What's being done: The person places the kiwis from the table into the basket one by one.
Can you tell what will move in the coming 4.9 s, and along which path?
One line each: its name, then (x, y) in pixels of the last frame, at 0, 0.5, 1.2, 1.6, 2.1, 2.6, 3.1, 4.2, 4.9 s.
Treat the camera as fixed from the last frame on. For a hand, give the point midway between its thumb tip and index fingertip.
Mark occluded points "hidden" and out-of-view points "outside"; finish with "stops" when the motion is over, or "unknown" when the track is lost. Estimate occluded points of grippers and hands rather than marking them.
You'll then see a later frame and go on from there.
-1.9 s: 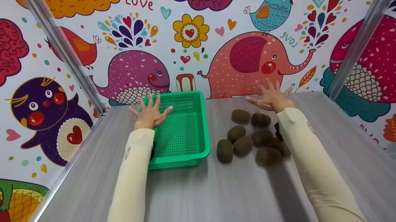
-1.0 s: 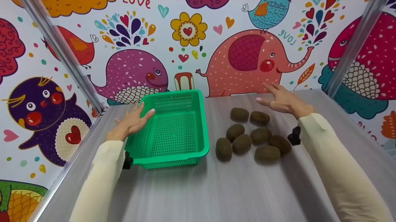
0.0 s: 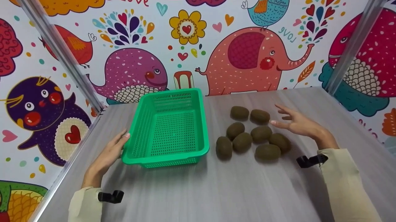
brown kiwi: (280, 142) (280, 142) (279, 141) (280, 139) (278, 133) (268, 126) (251, 118) (213, 106) (194, 109)
left hand: (127, 135) (127, 139) (127, 144) stops
right hand: (272, 116) (277, 135) (278, 143) (278, 140) (277, 133) (268, 126) (252, 118) (212, 105) (192, 108)

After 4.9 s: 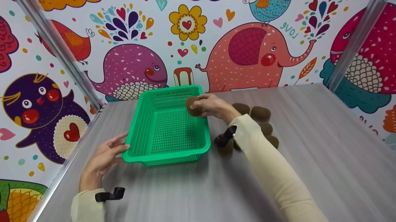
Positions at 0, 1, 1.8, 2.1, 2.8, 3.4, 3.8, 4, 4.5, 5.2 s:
brown kiwi: (195, 106) (183, 112) (186, 125) (183, 128) (174, 139) stops
right hand: (193, 105) (180, 111) (183, 126) (181, 123) (179, 109) (210, 101) (229, 100) (239, 99) (258, 101) (265, 107)

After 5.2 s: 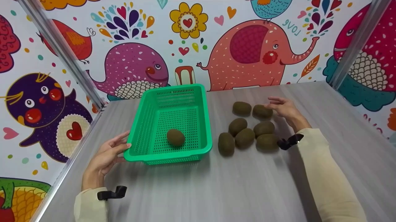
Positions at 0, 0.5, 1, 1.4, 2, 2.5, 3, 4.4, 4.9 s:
brown kiwi: (262, 112) (262, 112) (262, 112) (264, 112) (261, 105) (255, 100) (246, 97) (197, 110) (185, 117)
right hand: (266, 105) (266, 110) (264, 112) (264, 111) (262, 105) (254, 99) (243, 97) (196, 108) (183, 116)

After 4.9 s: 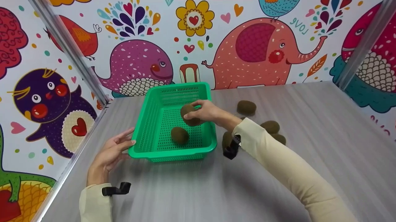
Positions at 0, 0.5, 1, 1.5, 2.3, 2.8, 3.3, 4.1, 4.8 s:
brown kiwi: (191, 115) (184, 120) (184, 123) (183, 127) (197, 145) stops
right hand: (188, 114) (180, 120) (181, 123) (180, 125) (185, 125) (193, 112) (208, 116) (228, 131) (227, 138)

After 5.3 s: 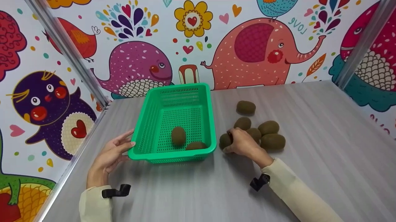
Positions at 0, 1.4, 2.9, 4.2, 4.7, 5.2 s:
brown kiwi: (226, 142) (226, 130) (210, 117) (188, 124) (186, 129) (185, 134)
right hand: (226, 144) (226, 128) (210, 116) (186, 122) (184, 128) (185, 130)

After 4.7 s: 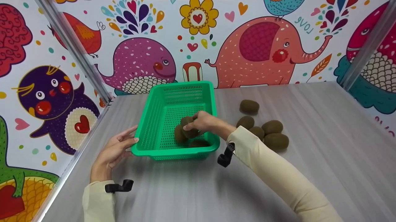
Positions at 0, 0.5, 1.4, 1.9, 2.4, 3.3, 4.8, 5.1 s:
brown kiwi: (189, 127) (189, 132) (197, 130) stops
right hand: (187, 126) (188, 127) (218, 118) (239, 114) (251, 104) (252, 98) (254, 108) (252, 109)

